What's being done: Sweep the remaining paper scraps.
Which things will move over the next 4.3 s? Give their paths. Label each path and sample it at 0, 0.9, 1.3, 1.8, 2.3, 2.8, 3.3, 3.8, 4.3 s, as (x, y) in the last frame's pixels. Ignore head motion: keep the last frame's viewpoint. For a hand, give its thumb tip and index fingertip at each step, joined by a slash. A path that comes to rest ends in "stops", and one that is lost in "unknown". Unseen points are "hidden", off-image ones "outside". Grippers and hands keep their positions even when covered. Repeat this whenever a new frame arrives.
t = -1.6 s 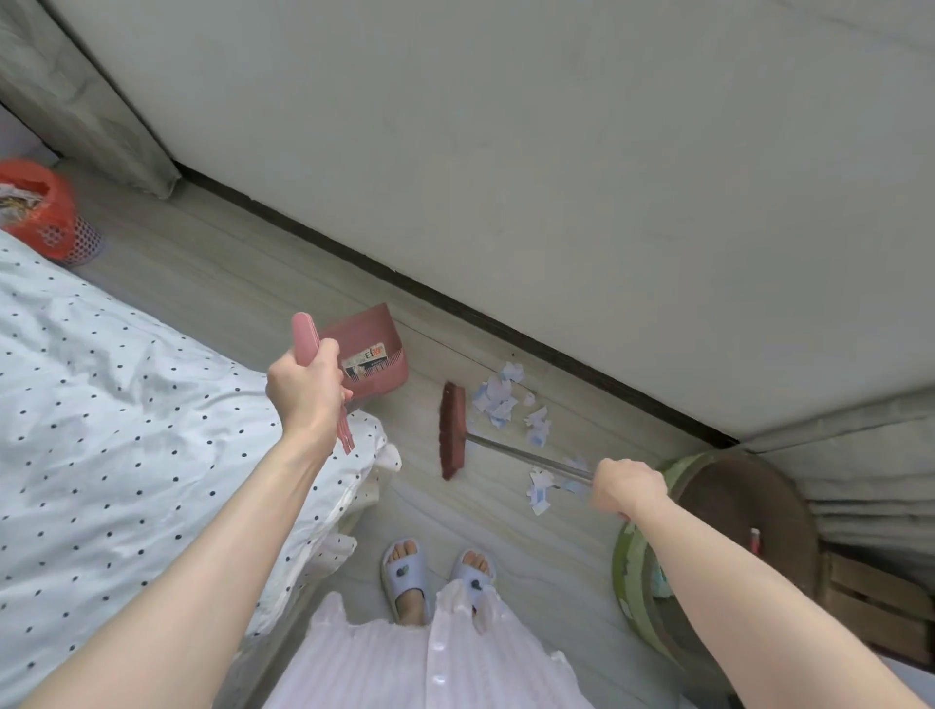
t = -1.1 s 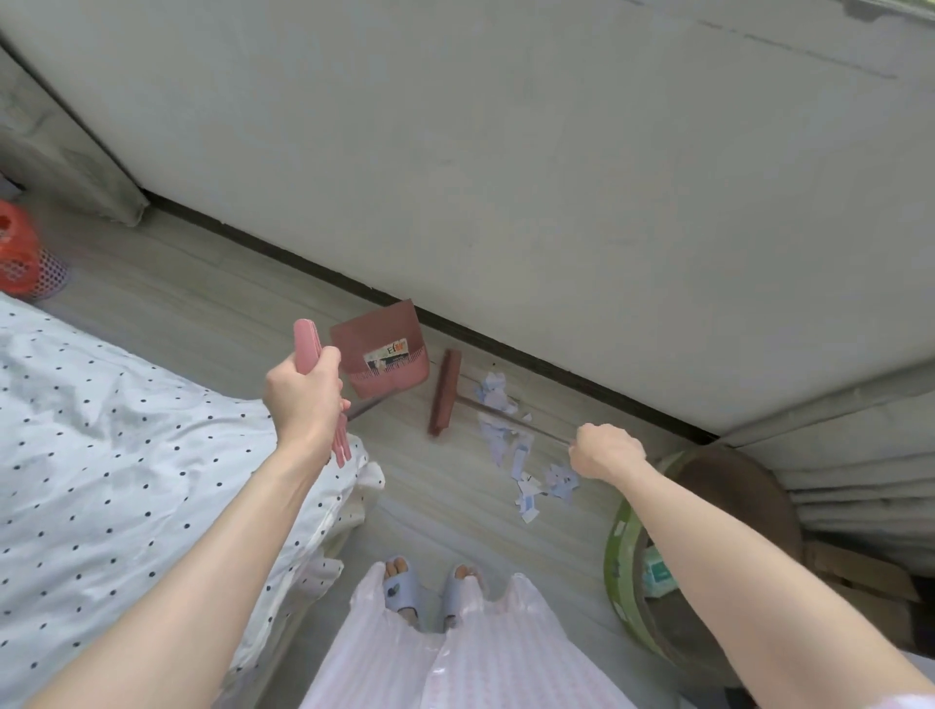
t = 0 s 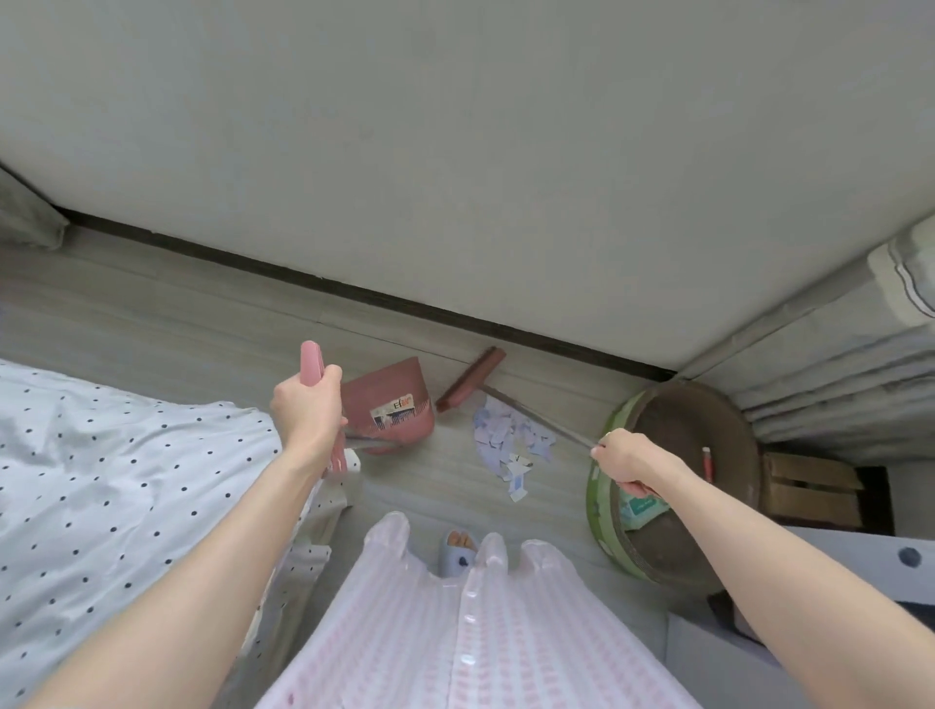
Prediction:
pink long-handled dustpan: (387, 405) (412, 474) (411, 552) (402, 591) (422, 571) (455, 580) (462, 567) (466, 573) (460, 587)
pink broom with metal handle: (504, 399) (544, 488) (547, 471) (444, 474) (523, 515) (566, 448) (579, 467) (576, 502) (535, 569)
pile of white paper scraps: (508, 441) (530, 489) (530, 496) (530, 496) (530, 496) (530, 496) (530, 496) (534, 506) (497, 553)
left hand: (327, 371)/(329, 391) (377, 443)/(368, 466) (375, 530)/(373, 536) (360, 568)/(357, 583) (383, 575)/(383, 572) (410, 585)/(403, 569) (425, 586)/(419, 583) (429, 583)/(418, 583) (432, 568)/(414, 562)
right hand: (610, 451)/(609, 458) (637, 565)/(642, 581) (625, 562)/(628, 597) (527, 537)/(527, 550) (642, 582)/(650, 579) (678, 537)/(682, 528) (651, 582)/(649, 560) (666, 622)/(655, 601) (665, 682)/(654, 691)

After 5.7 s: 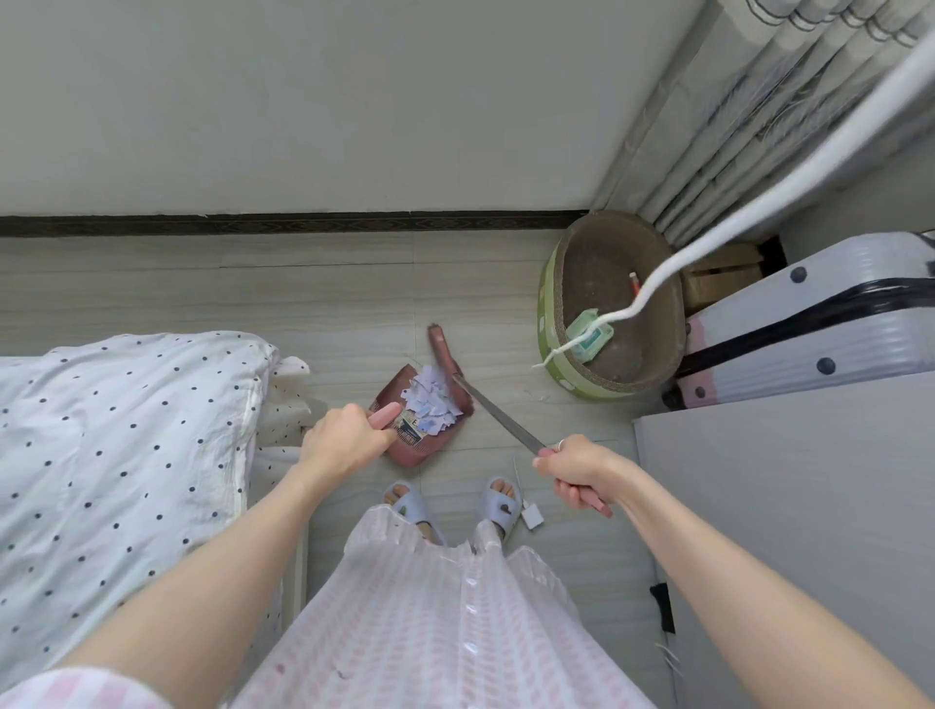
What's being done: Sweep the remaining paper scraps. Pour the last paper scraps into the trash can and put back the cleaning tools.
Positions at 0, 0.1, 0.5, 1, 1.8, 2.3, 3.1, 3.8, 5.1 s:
pink long-handled dustpan: (418, 421) (417, 426) (429, 454) (434, 460) (424, 488) (412, 516) (419, 606) outside hidden
pink broom with metal handle: (484, 401) (473, 405) (494, 380) (445, 359) (441, 406) (430, 474) (450, 511) outside hidden
pile of white paper scraps: (431, 401) (423, 407) (425, 431) (425, 438) (412, 489) (400, 511) (410, 598) outside outside
left hand: (383, 430)/(366, 431) (386, 432)/(368, 433) (392, 479)/(381, 469) (393, 482)/(386, 464) (390, 520)/(377, 502) (368, 549)/(359, 534) (384, 658)/(368, 642) outside unknown
right hand: (544, 461)/(543, 461) (545, 463)/(544, 454) (576, 420)/(577, 435) (516, 400)/(509, 394) (518, 397)/(527, 407) (507, 449)/(524, 458) (527, 520)/(531, 541) outside unknown

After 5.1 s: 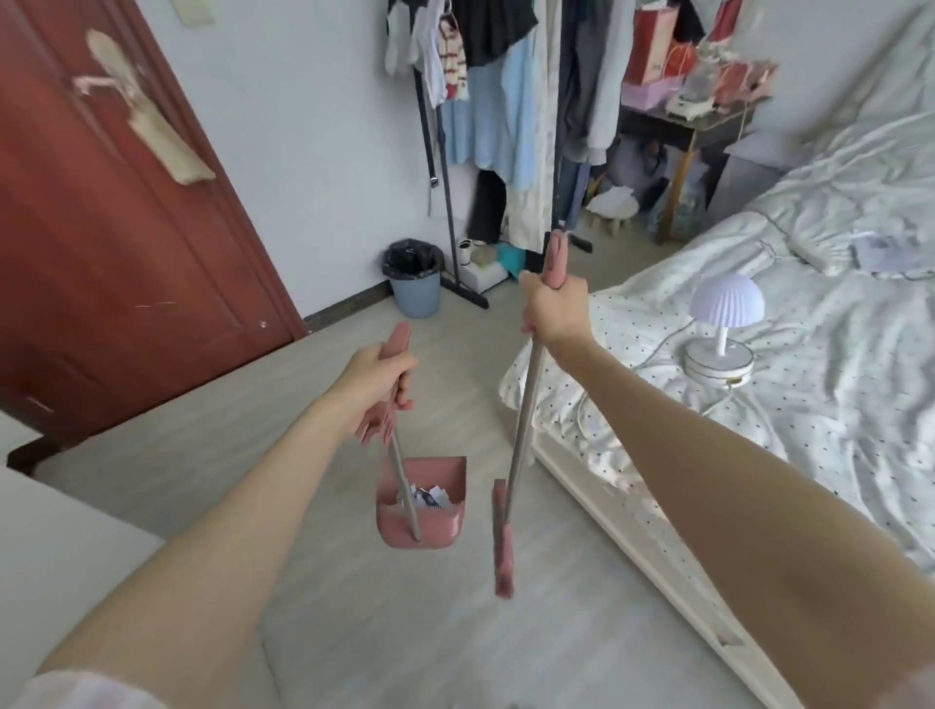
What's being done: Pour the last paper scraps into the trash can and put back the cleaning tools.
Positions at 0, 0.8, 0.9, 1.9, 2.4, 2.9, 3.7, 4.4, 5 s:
pink long-handled dustpan: (421, 503) (368, 233) (363, 218) (383, 128) (373, 142) (368, 145) (370, 140) (376, 171) (371, 156)
pink broom with metal handle: (519, 446) (417, 211) (412, 198) (408, 141) (391, 153) (378, 151) (380, 154) (371, 145) (381, 166)
pile of white paper scraps: (425, 497) (370, 230) (365, 216) (383, 125) (367, 151) (406, 279) stops
left hand: (412, 363)/(410, 368) (328, 143)/(323, 151) (328, 135)/(323, 139) (311, 111)/(308, 106) (294, 156)/(287, 154) (288, 168)/(282, 164) (282, 175)/(276, 171) (286, 209)/(298, 214) unknown
right hand: (526, 284)/(535, 294) (406, 106)/(409, 107) (402, 101)/(405, 101) (390, 102)/(392, 98) (377, 117)/(378, 111) (365, 112)/(366, 107) (364, 117)/(364, 114) (361, 94)/(362, 93) (388, 128)/(391, 136)

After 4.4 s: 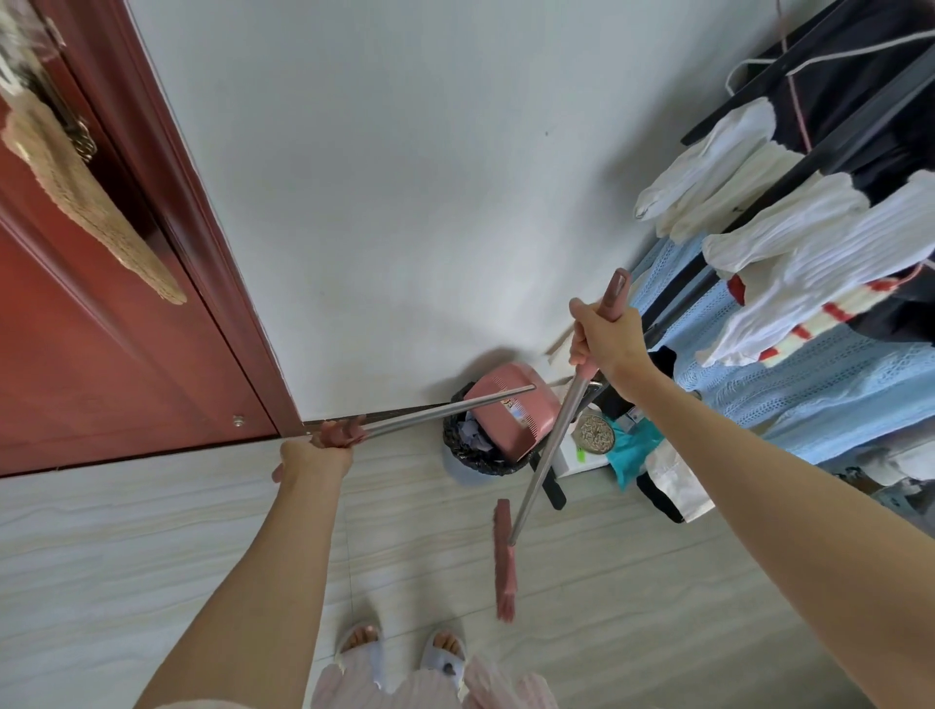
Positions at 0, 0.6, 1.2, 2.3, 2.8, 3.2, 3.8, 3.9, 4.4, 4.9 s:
pink long-handled dustpan: (513, 409) (521, 419) (532, 431) (597, 543) (609, 562) (578, 560) (587, 532) (592, 535) (594, 670) outside
pink broom with metal handle: (541, 471) (534, 491) (529, 529) outside outside (748, 690) outside outside outside (548, 621)
right hand: (573, 309)/(582, 331) (591, 396)/(590, 427) (589, 499)/(599, 486) outside outside outside outside outside outside/(931, 569) (511, 361)/(572, 398)

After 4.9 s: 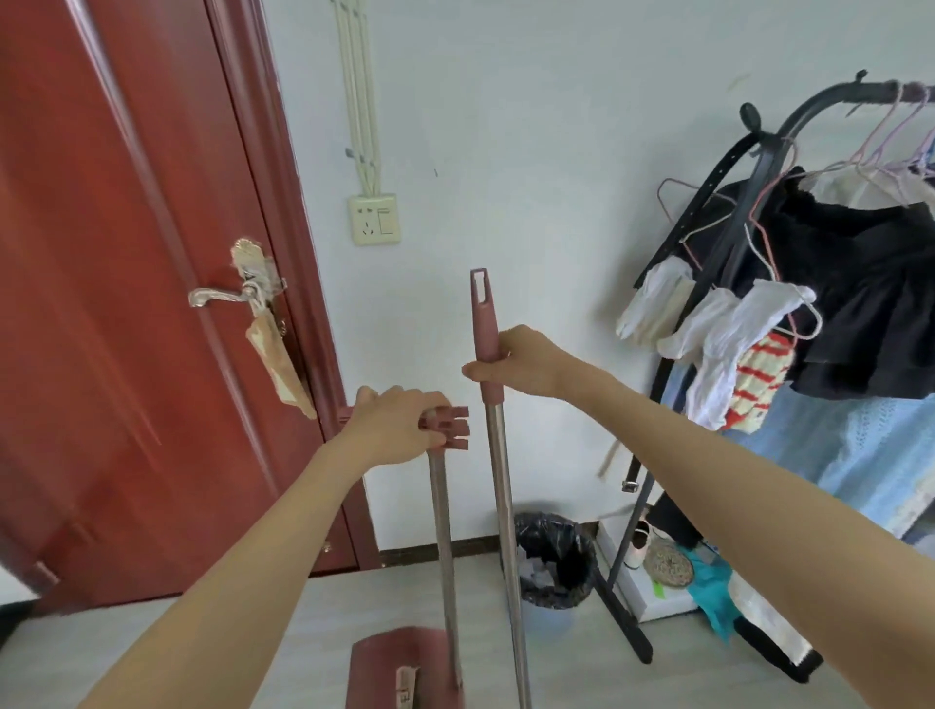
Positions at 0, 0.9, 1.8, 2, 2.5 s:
pink long-handled dustpan: (406, 670) (331, 484) (438, 484) (448, 488) (429, 484)
pink broom with metal handle: (504, 504) (379, 378) (427, 424) (419, 443) (408, 439)
left hand: (442, 421)/(450, 406) (405, 329)/(383, 327) (414, 414)/(421, 419) (409, 431)/(409, 436) (409, 443)/(406, 439)
right hand: (471, 366)/(497, 378) (353, 248)/(376, 266) (473, 321)/(482, 325) (476, 324)/(482, 326) (475, 344)/(478, 345)

